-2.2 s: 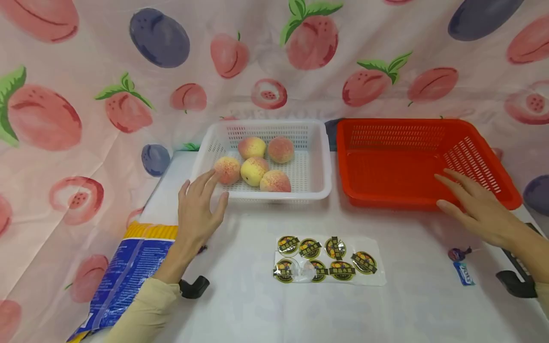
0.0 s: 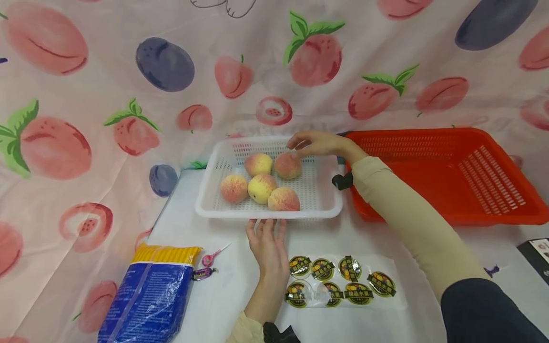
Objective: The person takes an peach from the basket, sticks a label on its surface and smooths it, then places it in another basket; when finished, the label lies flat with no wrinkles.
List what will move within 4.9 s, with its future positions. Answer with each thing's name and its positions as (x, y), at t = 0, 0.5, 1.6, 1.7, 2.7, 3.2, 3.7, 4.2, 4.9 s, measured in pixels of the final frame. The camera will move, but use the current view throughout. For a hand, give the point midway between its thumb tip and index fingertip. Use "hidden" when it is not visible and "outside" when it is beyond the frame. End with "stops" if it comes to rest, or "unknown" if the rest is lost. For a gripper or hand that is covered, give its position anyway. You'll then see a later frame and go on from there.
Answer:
pink peach: (287, 165) (287, 165) (304, 167) (314, 172) (349, 237) (341, 237) (340, 231) stops
left hand: (266, 214) (264, 213) (269, 212) (269, 212) (268, 212) (295, 224) (318, 247) (328, 258) (331, 271)
right hand: (293, 153) (283, 160) (302, 162) (312, 167) (353, 234) (342, 231) (344, 222) (359, 238) (350, 271)

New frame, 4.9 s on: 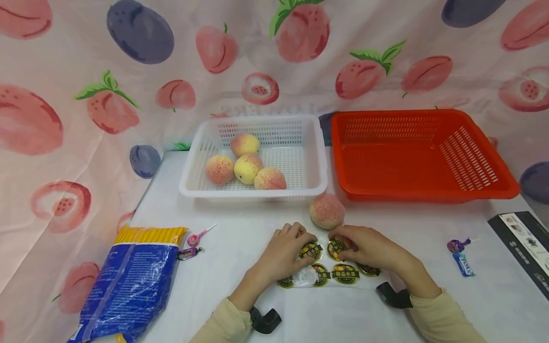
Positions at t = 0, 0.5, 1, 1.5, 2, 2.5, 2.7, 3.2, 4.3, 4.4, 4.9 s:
pink peach: (327, 211) (327, 211) (327, 211) (323, 212) (322, 221) stops
black and gold fruit label: (336, 249) (334, 236) (330, 220) (324, 222) (320, 231) stops
left hand: (317, 250) (321, 240) (323, 218) (321, 211) (322, 219) (316, 210) (317, 210) (323, 212) (316, 217) stops
right hand: (335, 249) (343, 237) (342, 223) (337, 220) (327, 217) (325, 217) (327, 218) (322, 219) (325, 215) stops

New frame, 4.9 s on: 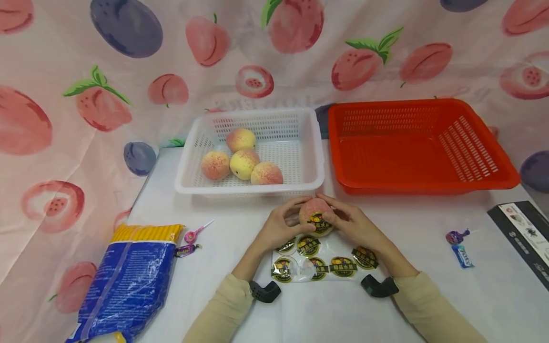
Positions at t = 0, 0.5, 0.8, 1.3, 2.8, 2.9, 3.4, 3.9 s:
pink peach: (316, 216) (315, 217) (314, 218) (325, 209) (401, 125) (401, 128) (398, 140) (399, 139)
black and gold fruit label: (319, 223) (317, 224) (316, 226) (325, 221) (408, 127) (409, 131) (406, 143) (405, 143)
left hand: (313, 213) (316, 214) (314, 215) (325, 206) (403, 118) (404, 121) (400, 134) (394, 127)
right hand: (322, 206) (322, 210) (347, 199) (433, 191) unknown

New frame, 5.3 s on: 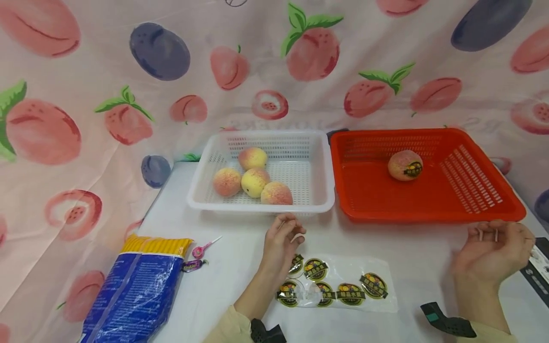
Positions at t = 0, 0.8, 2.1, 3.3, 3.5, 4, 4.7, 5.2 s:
pink and yellow peach: (253, 159) (253, 159) (253, 159) (254, 161) (255, 161) (255, 161) (257, 150) (273, 148)
left hand: (296, 218) (261, 205) stops
right hand: (505, 219) (369, 143) (266, 143) (257, 158) (259, 157) (257, 159) (258, 146) (276, 144)

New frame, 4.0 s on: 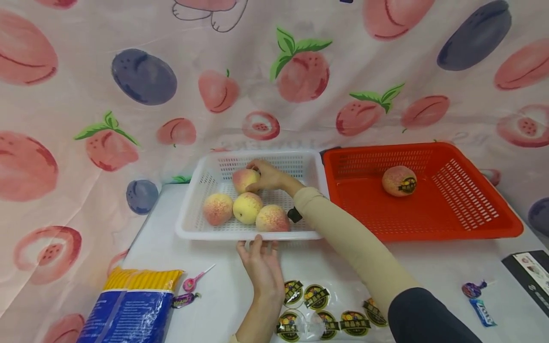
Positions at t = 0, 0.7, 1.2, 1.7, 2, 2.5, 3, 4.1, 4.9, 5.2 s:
pink and yellow peach: (246, 180) (247, 170) (263, 171) (298, 193) (327, 219) (338, 275) (338, 270) (339, 263) stops
black and gold fruit label: (292, 292) (292, 292) (292, 292) (292, 292) (292, 292) (292, 292) (292, 292) (288, 286) (323, 310) (326, 296)
left hand: (255, 231) (255, 231) (254, 231) (254, 230) (254, 229) (260, 233) (292, 262) (293, 288) (330, 314) (332, 298)
right hand: (248, 178) (249, 165) (267, 165) (307, 189) (337, 212) (347, 267) (345, 267) (361, 269) (338, 310) (336, 300)

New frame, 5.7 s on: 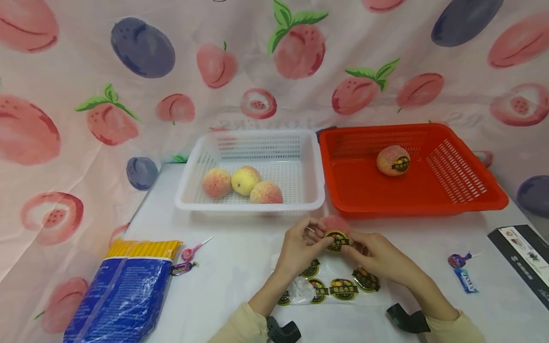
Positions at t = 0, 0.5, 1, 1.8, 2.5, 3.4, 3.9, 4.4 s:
pink and yellow peach: (333, 232) (331, 235) (333, 240) (331, 240) (330, 240) (331, 244) (320, 234) (336, 237)
black and gold fruit label: (336, 241) (335, 245) (334, 254) (332, 254) (333, 252) (333, 257) (323, 244) (335, 248)
right hand: (344, 251) (344, 235) (342, 235) (339, 236) (338, 240) (341, 241) (394, 213) (440, 203)

